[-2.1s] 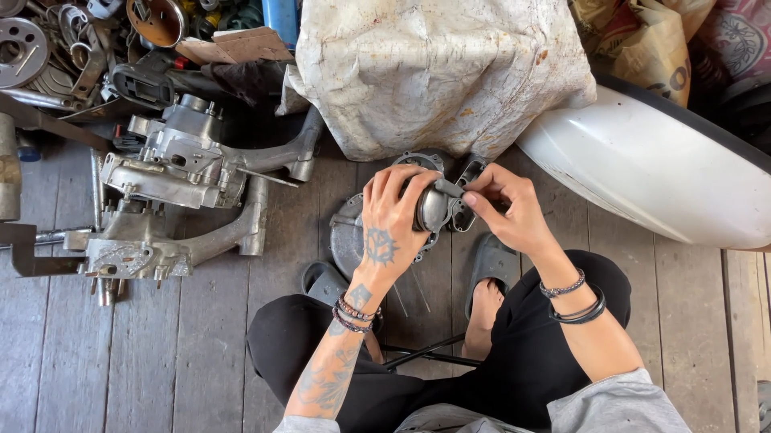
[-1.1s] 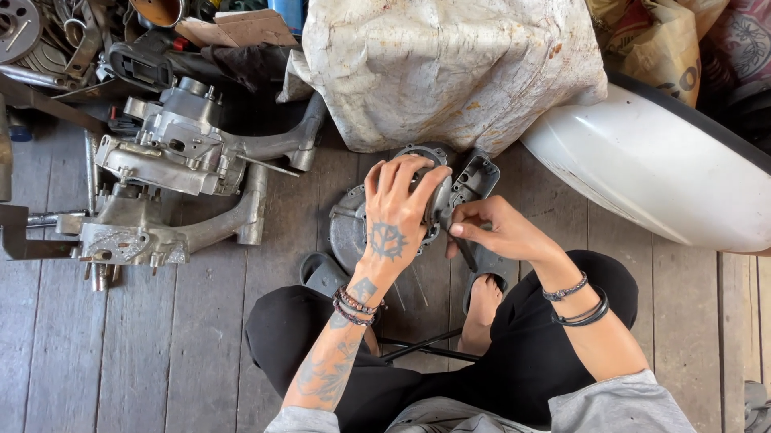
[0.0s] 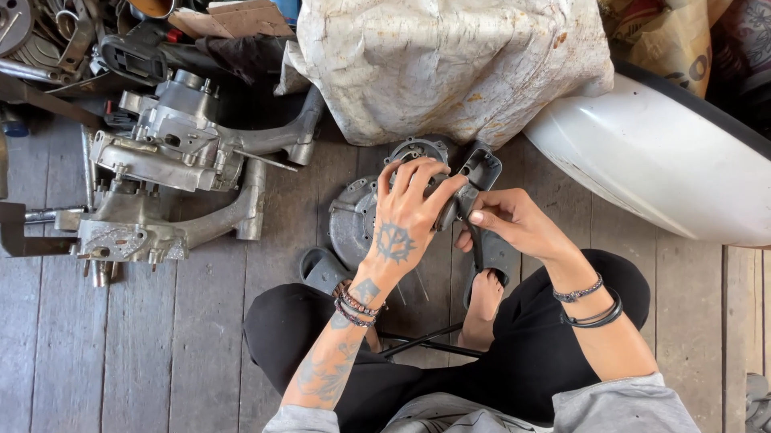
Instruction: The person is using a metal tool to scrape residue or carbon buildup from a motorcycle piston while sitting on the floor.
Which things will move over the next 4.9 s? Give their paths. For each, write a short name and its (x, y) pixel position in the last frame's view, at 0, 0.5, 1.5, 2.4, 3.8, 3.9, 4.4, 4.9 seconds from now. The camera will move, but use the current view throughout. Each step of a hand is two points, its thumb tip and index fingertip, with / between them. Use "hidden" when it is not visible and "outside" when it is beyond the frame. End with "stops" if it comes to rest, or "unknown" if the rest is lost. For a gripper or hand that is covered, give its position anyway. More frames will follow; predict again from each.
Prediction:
silver motorcycle piston: (441, 202) (443, 200) (444, 198) (448, 200) (440, 206) (438, 205) (430, 210) (424, 210)
flat dark metal scraping tool: (475, 233) (478, 237) (485, 245) (476, 209) (505, 190) (506, 197) (494, 206) (470, 209)
left hand: (436, 201)/(463, 179) (449, 190)/(463, 177) (448, 188)/(460, 172) (448, 196)/(462, 171) (472, 212)/(447, 169) (473, 212)/(445, 167) (427, 190)/(435, 164) (405, 169)/(423, 155)
right hand: (463, 217)/(468, 237) (471, 219)/(474, 235) (475, 217)/(477, 239) (481, 207)/(487, 224) (517, 170)/(499, 207) (519, 170)/(497, 211) (507, 177)/(472, 214) (458, 216)/(457, 210)

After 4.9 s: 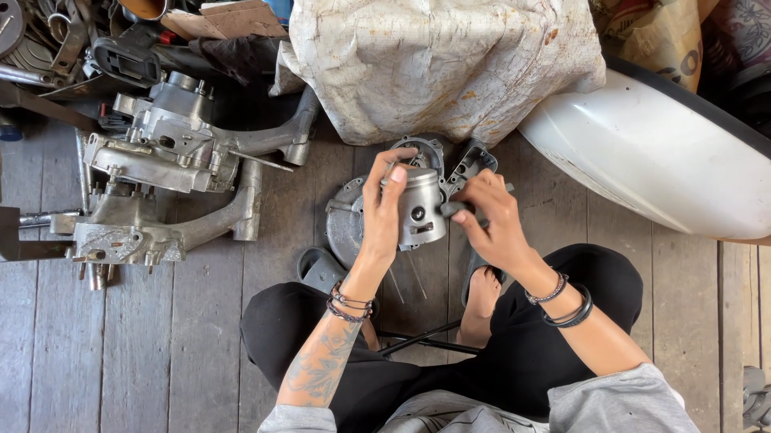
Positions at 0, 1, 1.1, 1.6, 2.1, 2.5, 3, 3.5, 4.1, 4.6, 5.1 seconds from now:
silver motorcycle piston: (418, 208) (427, 215) (426, 217) (429, 222) (425, 221) (424, 209) (423, 207) (424, 209) (422, 210) (429, 213) (427, 215)
flat dark metal scraping tool: (464, 206) (485, 207) (485, 207) (490, 204) (482, 211) (483, 194) (489, 195) (491, 193) (492, 190) (490, 193) (496, 186)
left hand: (398, 167)/(416, 153) (436, 185)/(440, 183) (433, 183)/(438, 182) (436, 191)/(444, 194) (430, 182)/(439, 183) (441, 189)/(433, 166) (446, 196)/(430, 173) (443, 199)/(433, 177) (439, 197)/(432, 176) (447, 203)/(440, 181) (444, 202)/(438, 182)
right hand: (452, 214)/(451, 208) (441, 232)/(453, 206) (441, 230)/(455, 206) (448, 230)/(462, 203) (447, 244)/(452, 215) (454, 229)/(456, 204) (435, 247)/(457, 207) (440, 249)/(459, 208) (446, 240)/(461, 201) (451, 249)/(462, 210) (453, 235)/(466, 199)

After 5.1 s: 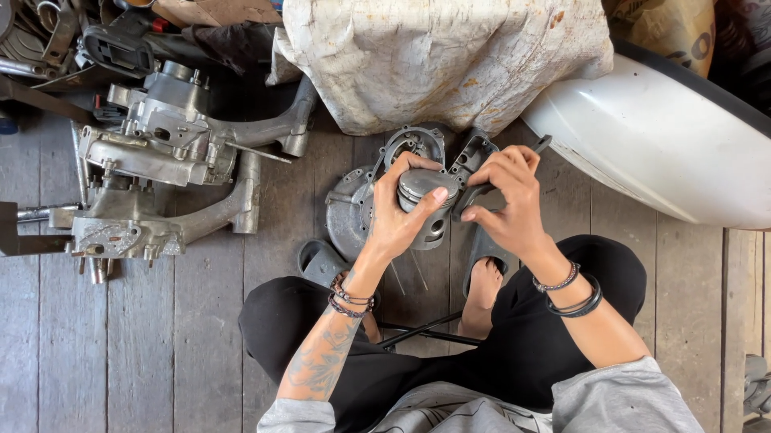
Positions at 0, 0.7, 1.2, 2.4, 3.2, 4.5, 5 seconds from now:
silver motorcycle piston: (429, 206) (423, 199) (415, 177) (421, 187) (424, 196) (459, 186) (485, 214)
flat dark metal scraping tool: (500, 177) (496, 179) (487, 165) (495, 178) (506, 171) (513, 169) (525, 169)
left hand: (447, 193)/(440, 172) (439, 181)/(432, 162) (434, 164)/(426, 144) (420, 165)/(424, 150) (419, 174)/(436, 162) (457, 198)/(442, 140) (480, 251)/(473, 177)
right hand: (455, 227)/(469, 190) (445, 229)/(459, 188) (440, 212)/(457, 173) (437, 225)/(463, 185) (450, 218)/(472, 178) (476, 210)/(477, 169) (517, 225)/(489, 187)

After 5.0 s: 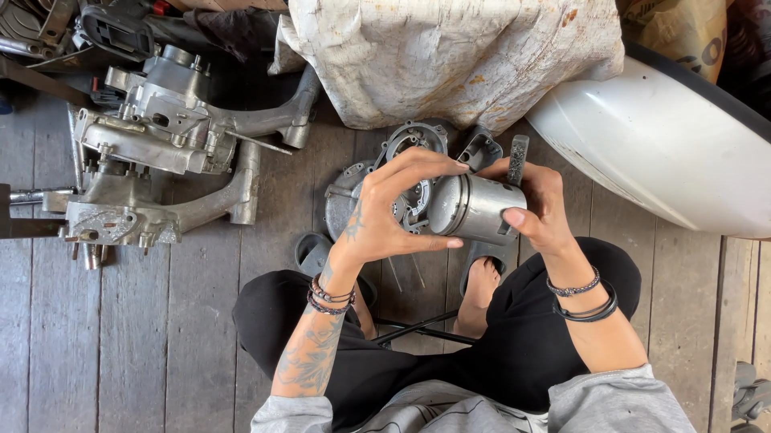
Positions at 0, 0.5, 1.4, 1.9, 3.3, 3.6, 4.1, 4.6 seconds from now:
silver motorcycle piston: (476, 208) (471, 217) (475, 203) (482, 209) (485, 210) (487, 210) (463, 191) (458, 172)
flat dark metal scraping tool: (517, 165) (513, 176) (534, 175) (537, 167) (539, 163) (542, 162) (527, 171) (520, 178)
left hand: (469, 245)/(464, 170) (462, 250)/(451, 180) (443, 217)/(448, 164) (462, 241)/(467, 182) (477, 254)/(466, 178) (478, 253)/(470, 183) (465, 218)/(452, 171) (453, 196)/(450, 159)
right hand: (507, 221)/(481, 182) (489, 240)/(473, 187) (490, 229)/(482, 175) (508, 224)/(486, 182) (516, 217)/(485, 181) (518, 216)/(486, 181) (532, 174)/(493, 154) (452, 224)/(489, 182)

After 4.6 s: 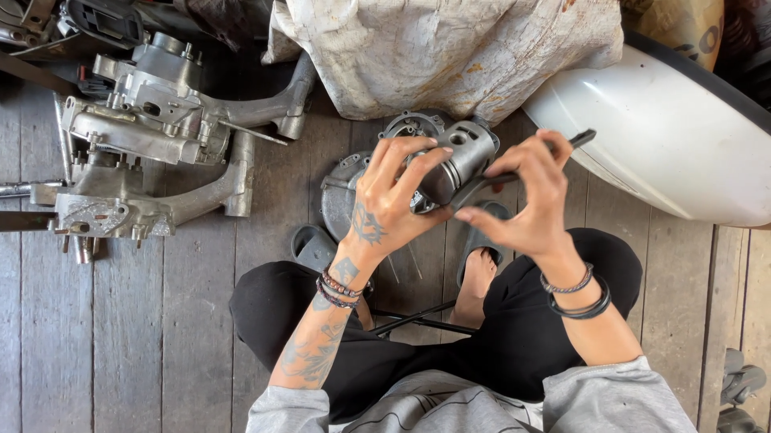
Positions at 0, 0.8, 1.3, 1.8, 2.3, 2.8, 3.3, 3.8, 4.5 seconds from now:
silver motorcycle piston: (458, 164) (458, 161) (459, 160) (459, 161) (458, 161) (459, 162) (460, 160) (459, 158) (433, 199)
flat dark metal scraping tool: (520, 170) (524, 165) (532, 156) (537, 153) (532, 159) (532, 160) (534, 161) (548, 151) (528, 159)
left hand: (452, 189)/(450, 150) (449, 190)/(453, 151) (455, 183)/(451, 151) (455, 184)/(451, 152) (456, 183)/(449, 154) (456, 189)/(448, 160) (451, 183)/(446, 161) (454, 185)/(445, 162) (440, 215)/(432, 123)
right hand: (451, 217)/(489, 174) (451, 214)/(490, 175) (457, 201)/(497, 164) (460, 195)/(503, 165) (453, 203)/(496, 169) (450, 210)/(493, 176) (448, 211)/(494, 175) (467, 181)/(515, 158) (468, 210)/(498, 171)

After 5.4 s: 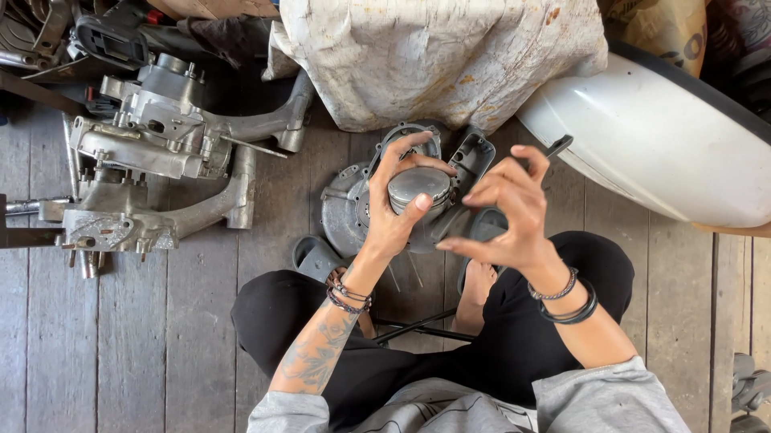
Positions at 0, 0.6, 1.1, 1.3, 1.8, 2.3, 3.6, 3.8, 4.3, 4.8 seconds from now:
silver motorcycle piston: (424, 203) (424, 223) (424, 222) (423, 217) (419, 206) (417, 200) (392, 193) (391, 191) (408, 206) (409, 213)
flat dark metal scraping tool: (504, 186) (529, 173) (528, 175) (529, 171) (498, 187) (503, 180) (488, 180) (480, 193) (462, 185) (456, 218)
left hand: (428, 201)/(428, 135) (451, 203)/(455, 167) (452, 200)/(458, 168) (451, 189)/(456, 164) (440, 184)/(441, 154) (445, 177)/(434, 151) (389, 170)/(398, 139) (380, 167)/(396, 135) (393, 175)/(429, 142) (396, 178)/(437, 146)
right hand: (433, 245)/(466, 205) (451, 229)/(485, 200) (449, 229)/(483, 203) (452, 221)/(486, 194) (429, 240)/(462, 202) (430, 225)/(466, 193) (427, 222)/(462, 193) (417, 241)/(448, 209) (454, 191)/(460, 178) (445, 231)/(456, 213)

